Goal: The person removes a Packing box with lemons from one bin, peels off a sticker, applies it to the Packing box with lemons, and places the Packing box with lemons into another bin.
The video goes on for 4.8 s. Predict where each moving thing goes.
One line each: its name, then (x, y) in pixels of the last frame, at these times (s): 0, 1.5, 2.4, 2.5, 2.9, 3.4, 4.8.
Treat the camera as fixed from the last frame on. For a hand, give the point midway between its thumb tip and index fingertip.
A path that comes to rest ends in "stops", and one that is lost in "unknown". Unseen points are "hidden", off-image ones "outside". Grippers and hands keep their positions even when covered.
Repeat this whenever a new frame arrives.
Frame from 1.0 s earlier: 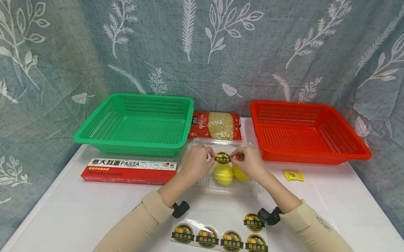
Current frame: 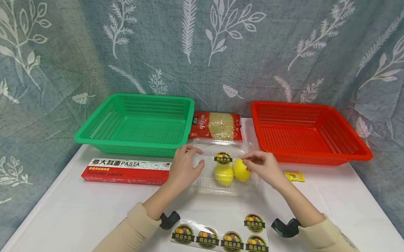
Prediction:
clear plastic box with lemons: (224, 167) (224, 166) (226, 166) (225, 166) (225, 165) (226, 162) (224, 155)
round black and gold fruit sticker: (223, 158) (223, 158) (224, 157) (224, 157) (224, 155) (225, 153) (223, 146)
left hand: (196, 157) (188, 152) (188, 151) (188, 150) (188, 148) (188, 146) (183, 140)
right hand: (234, 160) (268, 159) (289, 157) (291, 157) (295, 158) (302, 155) (309, 152)

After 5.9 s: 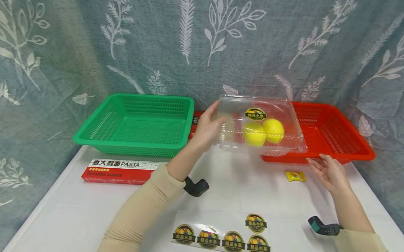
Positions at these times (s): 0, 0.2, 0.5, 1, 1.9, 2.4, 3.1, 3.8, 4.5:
clear plastic box with lemons: (258, 125) (266, 124) (277, 124) (291, 125) (304, 124) (303, 126) (300, 129) (296, 132) (296, 133)
round black and gold fruit sticker: (256, 114) (263, 113) (274, 114) (288, 115) (300, 115) (301, 118) (299, 122) (297, 127) (297, 129)
left hand: (214, 109) (223, 107) (233, 109) (247, 110) (259, 111) (262, 114) (264, 117) (266, 122) (268, 133)

